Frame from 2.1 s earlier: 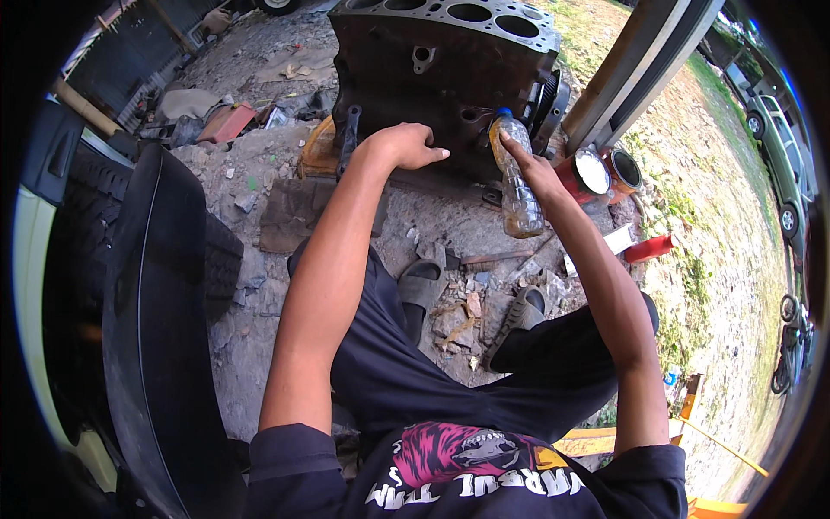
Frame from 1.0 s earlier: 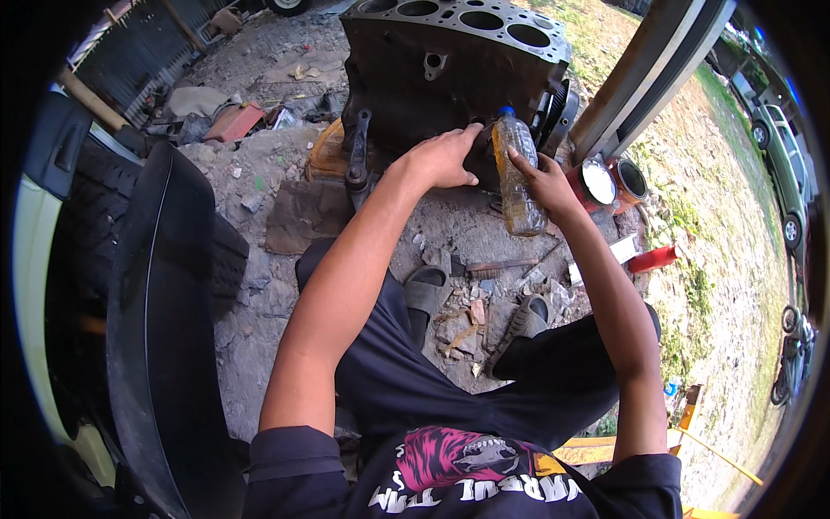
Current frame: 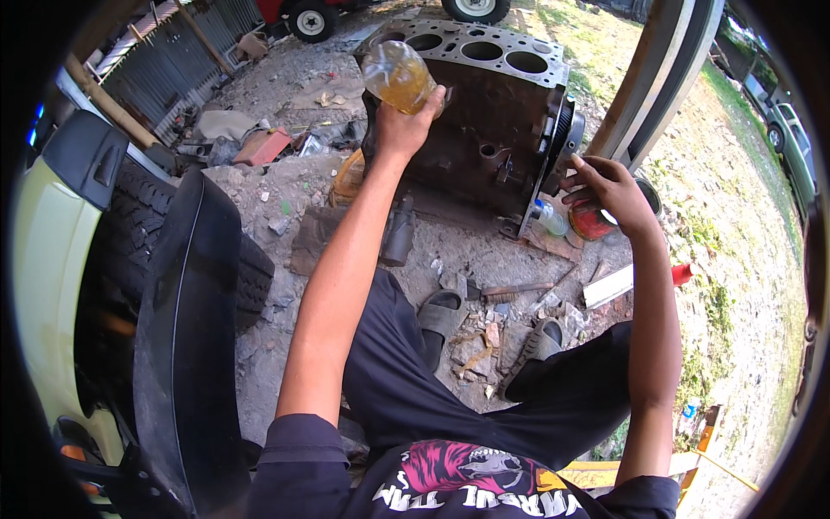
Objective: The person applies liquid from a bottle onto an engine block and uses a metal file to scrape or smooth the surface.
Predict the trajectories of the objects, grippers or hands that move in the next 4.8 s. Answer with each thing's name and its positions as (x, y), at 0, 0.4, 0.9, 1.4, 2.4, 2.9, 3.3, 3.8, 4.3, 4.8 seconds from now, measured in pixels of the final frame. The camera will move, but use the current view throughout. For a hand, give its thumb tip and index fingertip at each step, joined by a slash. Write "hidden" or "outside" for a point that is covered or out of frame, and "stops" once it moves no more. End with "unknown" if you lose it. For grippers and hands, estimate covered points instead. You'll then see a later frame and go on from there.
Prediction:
clear plastic bottle of amber liquid with blue cap: (401, 78) (368, 78) (367, 78) (406, 71) (390, 76) (437, 84) (479, 103) (491, 106) (563, 176) (589, 146)
left hand: (442, 98)/(423, 83) (395, 75)/(378, 78) (389, 81)/(378, 79) (424, 76)/(418, 67) (419, 77)/(415, 72) (469, 91)/(465, 85) (491, 107)/(489, 96) (498, 116)/(497, 93) (548, 197)/(560, 162) (510, 142)/(504, 105)
right hand: (576, 158)/(567, 171) (571, 202)/(578, 200) (562, 215)/(573, 207) (559, 217)/(568, 206) (555, 220)/(566, 208) (554, 219)/(567, 209) (557, 217)/(569, 205) (559, 208)/(571, 187) (543, 208)/(548, 166) (566, 156)/(568, 138)

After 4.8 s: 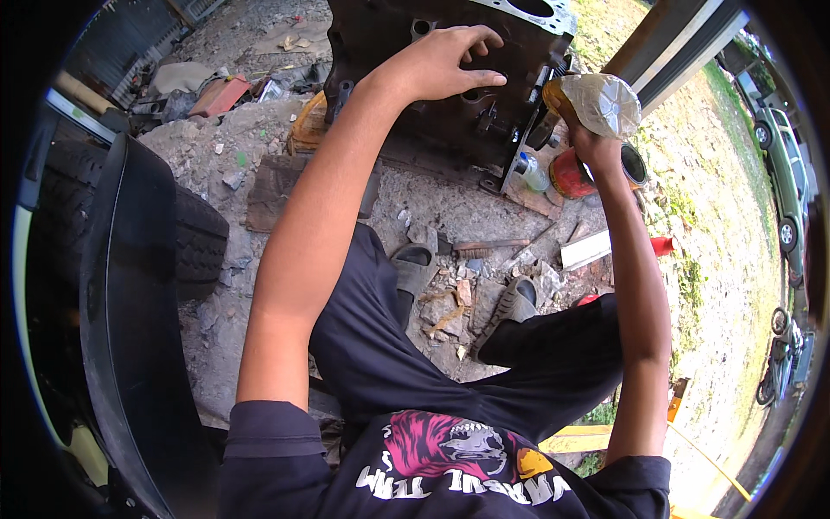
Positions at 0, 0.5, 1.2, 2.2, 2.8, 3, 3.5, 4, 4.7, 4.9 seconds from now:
clear plastic bottle of amber liquid with blue cap: (590, 103) (575, 98) (573, 121) (586, 117) (581, 118) (580, 111) (569, 113) (567, 113) (582, 105) (596, 99)
right hand: (562, 109)/(566, 90) (540, 97)/(550, 79) (562, 127)/(564, 93) (573, 125)/(577, 100) (568, 128)/(572, 101) (572, 127)/(572, 108) (565, 130)/(565, 106) (567, 129)/(566, 100) (567, 121)/(575, 109) (577, 114)/(582, 102)

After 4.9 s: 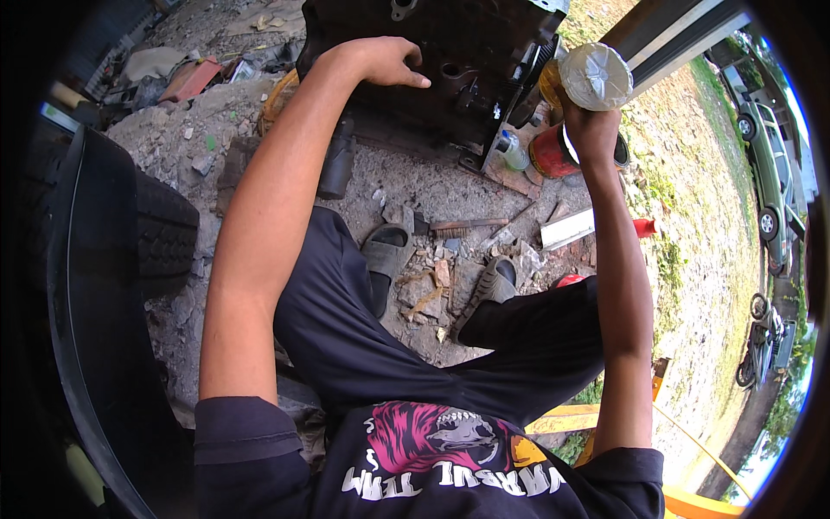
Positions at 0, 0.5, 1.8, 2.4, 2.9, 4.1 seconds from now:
clear plastic bottle of amber liquid with blue cap: (586, 79) (574, 77) (544, 179) (507, 177) stops
wooden-handled wire brush: (467, 226) (467, 226) (467, 226) (467, 226) (461, 225) (465, 187)
left hand: (425, 85)/(413, 57) (423, 84)/(411, 57) (447, 108)/(438, 81) (462, 133)/(455, 105) (463, 129)/(454, 101) (409, 78)/(390, 75)
right hand: (566, 92)/(571, 81) (563, 98)/(571, 85) (555, 165)/(529, 167) (523, 184)/(508, 194) (489, 216)/(491, 212) (463, 210)/(477, 201)

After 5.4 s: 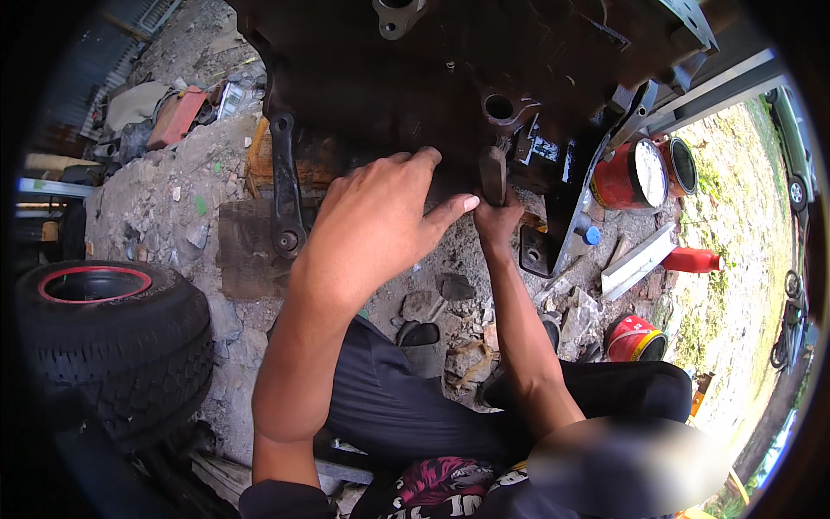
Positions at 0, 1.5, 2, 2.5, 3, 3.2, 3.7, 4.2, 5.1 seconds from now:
wooden-handled wire brush: (493, 178) (516, 212) (492, 206) (499, 190) (521, 218) (529, 182) (520, 211) (520, 195) (534, 215)
left hand: (466, 210)/(423, 162) (490, 149)/(445, 116) (488, 146)/(444, 116) (483, 146)/(440, 117) (493, 149)/(450, 119) (489, 149)/(447, 120) (495, 149)/(453, 119) (487, 148)/(446, 122) (491, 157)/(451, 128)
right hand: (481, 196)/(491, 192) (509, 215)/(513, 211) (501, 217)/(507, 211) (486, 200)/(494, 199) (489, 212)/(493, 217) (489, 197)/(496, 196) (484, 219)/(489, 232) (485, 203)/(491, 206) (503, 218)/(512, 217)

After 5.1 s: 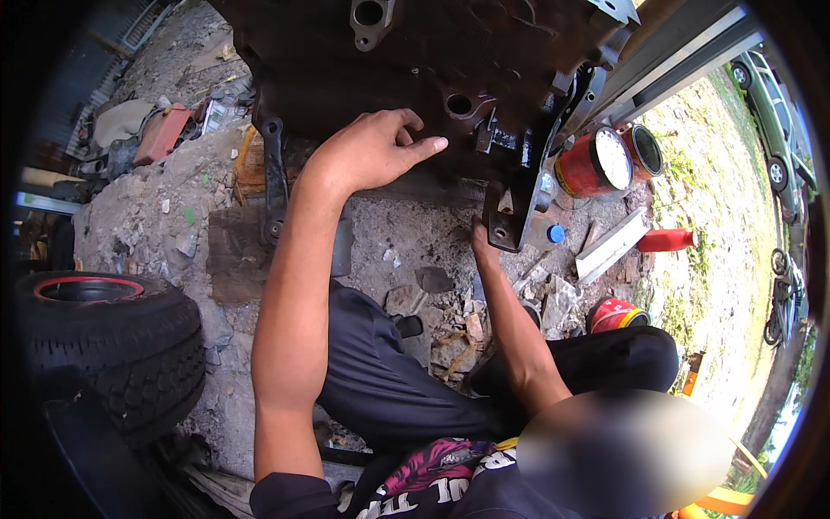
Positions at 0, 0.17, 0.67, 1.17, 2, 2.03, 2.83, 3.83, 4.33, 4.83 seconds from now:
wooden-handled wire brush: (494, 204) (486, 201) (480, 198) (457, 193) (526, 213) (527, 212) (515, 270) stops
thin metal file with dark handle: (532, 269) (532, 269) (532, 269) hidden hidden hidden (587, 233) (470, 211) (500, 198) (505, 188)
left hand: (438, 148)/(405, 129) (429, 152)/(396, 134) (432, 150)/(399, 131) (434, 148)/(400, 129) (478, 193)/(456, 163) (481, 198)/(460, 166) (468, 175)/(443, 146) (403, 167)/(375, 144) (438, 167)/(407, 139) (435, 169)/(406, 143)
right hand: (469, 212)/(478, 211) (472, 210)/(479, 210) (466, 200)/(473, 198) (467, 205)/(472, 196) (540, 220)/(543, 202) (547, 220)/(550, 201) (589, 197)/(590, 212) (447, 216)/(449, 208) (467, 211)/(477, 198) (470, 204)/(482, 186)

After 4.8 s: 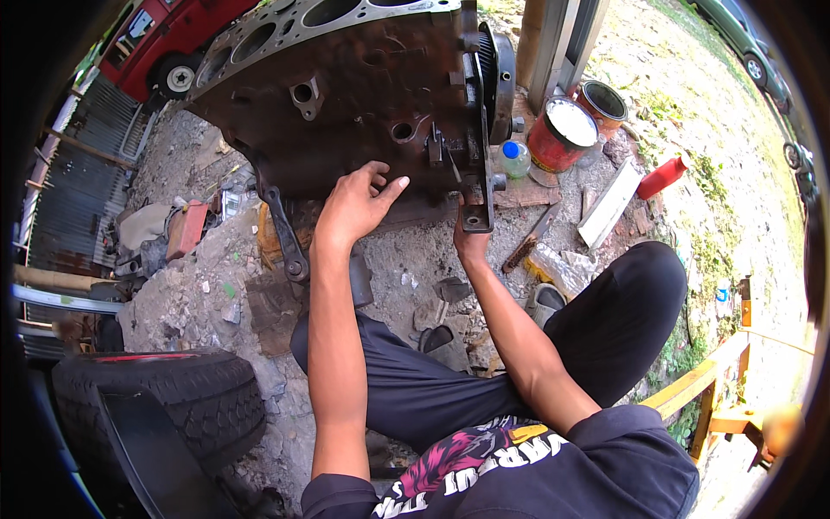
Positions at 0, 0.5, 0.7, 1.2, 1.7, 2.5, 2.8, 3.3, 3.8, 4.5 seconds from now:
thin metal file with dark handle: (456, 176) (453, 185) (454, 184) (455, 195) (453, 192) (450, 193) (454, 190) (453, 187) (453, 186) (434, 188)
right hand: (462, 208)/(466, 189) (456, 212)/(461, 203) (460, 211)/(463, 202) (459, 218)/(461, 211) (459, 219)/(462, 212) (457, 217)/(459, 215) (459, 218)/(459, 215) (460, 215)/(462, 210) (458, 214)/(460, 211) (433, 208)/(435, 207)

